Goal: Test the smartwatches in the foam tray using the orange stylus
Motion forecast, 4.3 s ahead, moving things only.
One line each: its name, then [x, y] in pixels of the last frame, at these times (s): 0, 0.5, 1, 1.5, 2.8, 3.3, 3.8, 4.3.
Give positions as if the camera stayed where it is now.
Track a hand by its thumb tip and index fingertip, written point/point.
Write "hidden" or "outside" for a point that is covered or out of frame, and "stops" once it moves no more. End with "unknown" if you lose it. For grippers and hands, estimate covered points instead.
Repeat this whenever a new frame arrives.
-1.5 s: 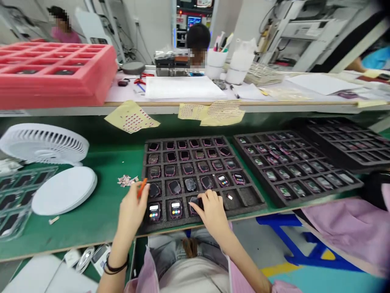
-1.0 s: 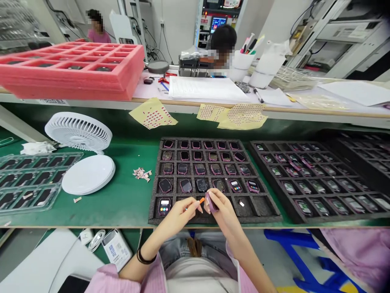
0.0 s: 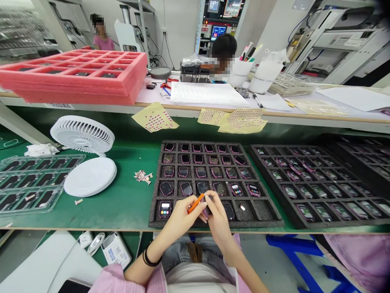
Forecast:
orange stylus: [196, 203] [139, 180] [157, 194] [195, 201] [133, 181] [144, 192] [183, 201] [185, 203]
purple smartwatch: [187, 210] [187, 210] [183, 210] [200, 198] [184, 213] stops
purple smartwatch: [165, 210] [165, 210] [165, 210] [165, 210] [165, 210] [161, 209] [187, 197] [189, 200]
left hand: [204, 203]/[199, 213] [143, 181]/[142, 182] [157, 196]/[162, 199] [192, 202]/[194, 215] [140, 180]/[138, 182] [144, 196]/[148, 200] [180, 202]/[182, 215] [182, 203]/[183, 217]
right hand: [207, 197]/[206, 197] [196, 208]/[195, 206] [180, 209]/[181, 202] [197, 189]/[197, 189] [176, 209]/[176, 208] [161, 207]/[161, 201] [184, 187]/[185, 190] [184, 190]/[185, 194]

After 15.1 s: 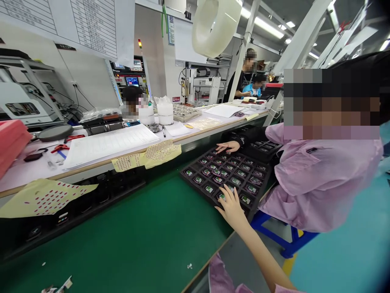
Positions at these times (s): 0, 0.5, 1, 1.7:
black foam tray of smartwatches: [227, 175] [218, 187] [168, 257] [163, 260]
purple smartwatch: hidden hidden [130, 256] [123, 219]
right hand: [216, 203]/[219, 203] [193, 224]/[194, 224] [135, 266]/[127, 262] [125, 229]/[112, 220]

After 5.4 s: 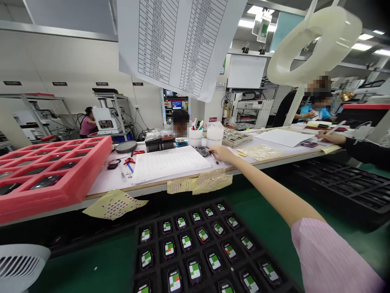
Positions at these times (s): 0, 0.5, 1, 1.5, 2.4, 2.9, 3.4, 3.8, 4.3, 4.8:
orange stylus: hidden outside outside [170, 219] [166, 218] [185, 224] [218, 235] [213, 239] [206, 213] [213, 213]
purple smartwatch: [166, 226] [166, 226] [166, 226] [167, 228] [163, 224] [177, 216] [204, 239] [201, 242] [196, 215] [200, 215]
purple smartwatch: [146, 234] [146, 234] [146, 234] [147, 236] [150, 228] [150, 229] [150, 230] [150, 229] [165, 228] [178, 227]
right hand: [213, 152]/[209, 152] [222, 273]/[208, 271] outside [162, 230]/[164, 221] [164, 219]/[159, 222] [174, 221]/[171, 213] [205, 263]/[199, 231] [200, 261]/[197, 233] [195, 228]/[193, 208] [204, 218]/[198, 208]

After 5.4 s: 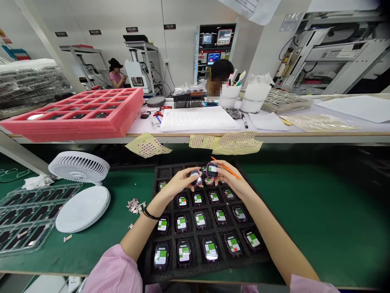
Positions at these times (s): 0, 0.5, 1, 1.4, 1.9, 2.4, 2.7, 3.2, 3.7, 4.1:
orange stylus: [228, 169] [227, 170] [227, 170] [232, 169] [242, 169] [229, 169] [228, 169] stops
purple smartwatch: [211, 170] [211, 171] [214, 172] [222, 171] [234, 168] [216, 169] [215, 169] [215, 170] [213, 170] [211, 172]
purple smartwatch: [196, 177] [196, 178] [195, 176] [168, 181] [190, 177] [187, 170] [188, 171] [181, 176] [191, 176] [191, 174]
left hand: [201, 175]/[203, 168] [198, 174]/[202, 168] [203, 183]/[201, 167] [161, 199]/[183, 165] [194, 190]/[200, 169] [196, 178]/[192, 163] [191, 168]/[192, 163] [177, 194]/[188, 162] [197, 187]/[197, 164] [196, 177]/[197, 165]
right hand: [216, 169]/[212, 164] [215, 169]/[211, 165] [215, 168]/[212, 166] [223, 177]/[217, 162] [236, 173]/[229, 159] [215, 178]/[214, 163] [214, 178]/[213, 163] [214, 178]/[212, 164] [215, 175]/[211, 164] [214, 173]/[210, 166]

